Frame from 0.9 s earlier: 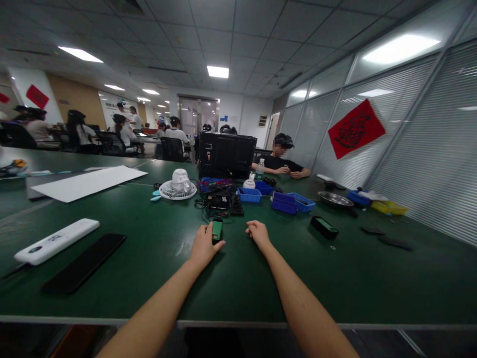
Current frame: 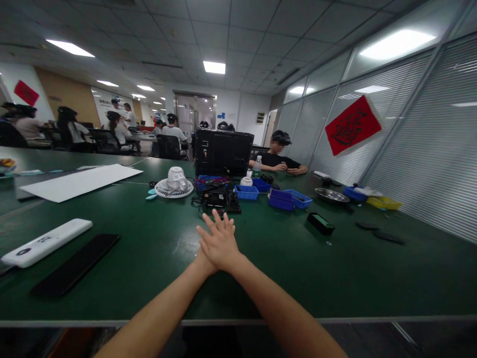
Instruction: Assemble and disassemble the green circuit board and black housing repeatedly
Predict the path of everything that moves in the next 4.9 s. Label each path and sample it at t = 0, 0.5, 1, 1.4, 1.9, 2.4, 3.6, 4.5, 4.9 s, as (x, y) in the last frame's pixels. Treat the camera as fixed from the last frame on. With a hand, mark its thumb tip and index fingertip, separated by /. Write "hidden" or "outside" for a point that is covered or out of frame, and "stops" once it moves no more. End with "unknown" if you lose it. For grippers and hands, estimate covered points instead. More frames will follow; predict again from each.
green circuit board: (220, 227) (223, 227) (250, 220) hidden hidden hidden hidden (282, 229) (279, 224)
black housing: (219, 229) (222, 228) (248, 221) (264, 227) (268, 225) (275, 228) (276, 216) (257, 227) (257, 227)
left hand: (227, 239)/(234, 229) (202, 228)/(203, 218) (198, 229)/(196, 219) stops
right hand: (200, 243)/(196, 229) (222, 229)/(227, 216) (246, 229)/(245, 219) (267, 226)/(267, 219) (270, 224)/(275, 222) (281, 223)/(282, 227) (276, 222)/(281, 209) (295, 220)/(292, 220) (280, 226)/(281, 229)

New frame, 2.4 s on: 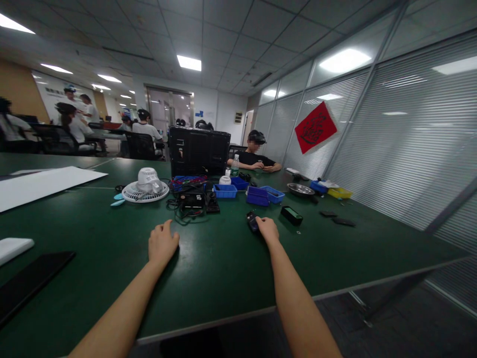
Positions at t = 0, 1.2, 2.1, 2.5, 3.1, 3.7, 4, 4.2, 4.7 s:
green circuit board: hidden hidden (259, 223) (256, 218) (247, 220) (247, 222) (248, 221) (247, 215) (232, 218)
black housing: (253, 223) (253, 212) (236, 223) (236, 223) (236, 223) (231, 230) (232, 232) (232, 231) (229, 230)
left hand: (175, 232)/(170, 221) (175, 232)/(170, 221) (175, 231)/(171, 222) (176, 232)/(171, 222) (220, 233)/(224, 221) (233, 242)/(239, 237) (229, 243)/(230, 231) (230, 244)/(233, 236) (232, 244)/(228, 228)
right hand: (257, 217)/(259, 222) (253, 217)/(257, 205) (270, 213)/(267, 214) (257, 220)/(258, 223) (247, 224)/(252, 221) (247, 228)/(252, 219) (247, 227)/(253, 224) (248, 219)/(252, 219) (233, 223)/(236, 216)

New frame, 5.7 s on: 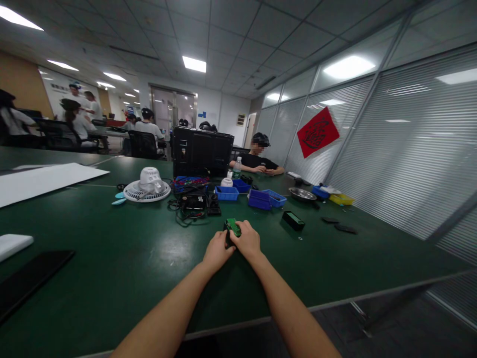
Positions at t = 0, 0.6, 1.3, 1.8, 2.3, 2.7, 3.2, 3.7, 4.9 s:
green circuit board: (233, 227) (233, 228) (231, 228) (233, 230) (233, 232) (222, 232) (215, 229) (193, 230) (139, 231)
black housing: (229, 236) (229, 237) (228, 233) (230, 233) (232, 235) (222, 234) (216, 231) (194, 231) (141, 231)
left hand: (232, 248)/(230, 232) (232, 248)/(229, 231) (230, 246)/(229, 231) (232, 247)/(230, 231) (234, 247)/(229, 230) (230, 242)/(219, 224) (214, 238)/(211, 231) (192, 238)/(188, 226) (146, 238)/(130, 231)
right hand: (232, 231)/(235, 224) (232, 232)/(235, 224) (229, 235)/(234, 223) (233, 232)/(234, 229) (243, 224)/(239, 222) (235, 226)/(232, 222) (236, 227)/(234, 226) (236, 230)/(234, 229) (235, 231)/(232, 232)

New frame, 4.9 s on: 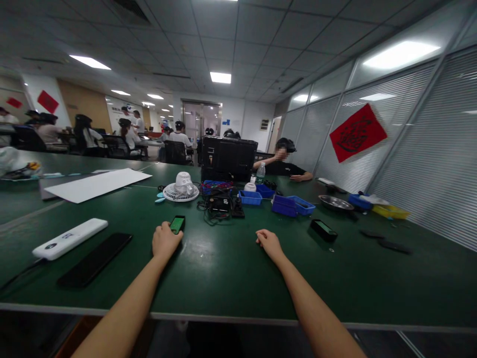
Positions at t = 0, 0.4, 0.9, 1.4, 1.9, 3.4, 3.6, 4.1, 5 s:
green circuit board: (177, 225) (216, 231) (241, 234) (251, 230) (275, 228) hidden hidden (283, 235) (283, 235)
black housing: (177, 226) (217, 233) (241, 238) (250, 232) (273, 231) (288, 234) (290, 233) (287, 225) (240, 230)
left hand: (181, 231)/(169, 225) (221, 240)/(210, 231) (240, 252)/(237, 235) (234, 247)/(240, 239) (234, 247)/(239, 240) (234, 247)/(238, 240) (233, 247)/(238, 241) (234, 247)/(238, 241) (241, 244)/(241, 241)
right hand: (258, 234)/(256, 235) (261, 235)/(257, 235) (255, 232)/(254, 227) (250, 238)/(259, 223) (272, 232)/(280, 229) (297, 231)/(299, 235) (289, 232)/(299, 236) (286, 227)/(294, 231) (245, 235)/(243, 240)

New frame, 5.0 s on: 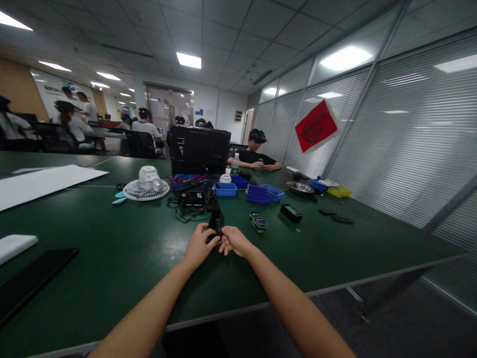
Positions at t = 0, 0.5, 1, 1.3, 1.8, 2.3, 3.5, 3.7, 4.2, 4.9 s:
green circuit board: (258, 223) (258, 223) (256, 218) (249, 219) (247, 223) (242, 222) (220, 217) (219, 219) (217, 221) (212, 228)
black housing: (215, 224) (206, 227) (206, 226) (206, 226) (206, 226) (207, 227) (213, 232) stops
left hand: (217, 238)/(217, 234) (211, 236)/(205, 226) (209, 238)/(206, 230) (209, 238)/(206, 231) (209, 238)/(206, 230) (208, 238)/(206, 230) (218, 243)/(214, 228) (218, 243)/(215, 230) (216, 242)/(215, 231) (216, 238)/(211, 225)
right hand: (220, 228)/(219, 233) (275, 213)/(270, 212) (258, 219)/(260, 223) (249, 221)/(256, 216) (254, 219)/(257, 227) (243, 225)/(248, 221) (220, 220)/(223, 214) (218, 223)/(222, 216) (217, 226)/(221, 220) (216, 227)/(214, 227)

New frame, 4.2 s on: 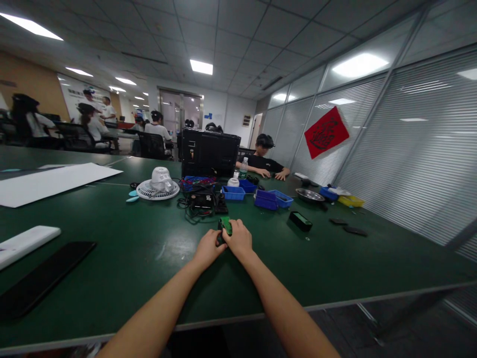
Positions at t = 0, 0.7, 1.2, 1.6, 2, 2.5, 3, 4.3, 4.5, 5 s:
green circuit board: (226, 225) (221, 231) (210, 228) (183, 231) (164, 227) (165, 227) (166, 228) (169, 224) stops
black housing: (221, 235) (221, 233) (210, 230) (184, 232) (164, 229) (166, 228) (166, 229) (169, 225) stops
left hand: (224, 245)/(223, 234) (223, 242)/(219, 227) (209, 238)/(206, 225) (180, 242)/(176, 226) (166, 236)/(153, 220) (171, 233)/(155, 221) (172, 233)/(158, 223) (176, 229)/(163, 217) (175, 229)/(162, 217) (172, 228)/(158, 217)
right hand: (225, 230)/(229, 223) (224, 230)/(222, 230) (225, 228)/(220, 226) (225, 227)/(222, 233) (226, 226)/(222, 232) (226, 226)/(222, 233) (223, 230)/(221, 235) (221, 234)/(219, 238) stops

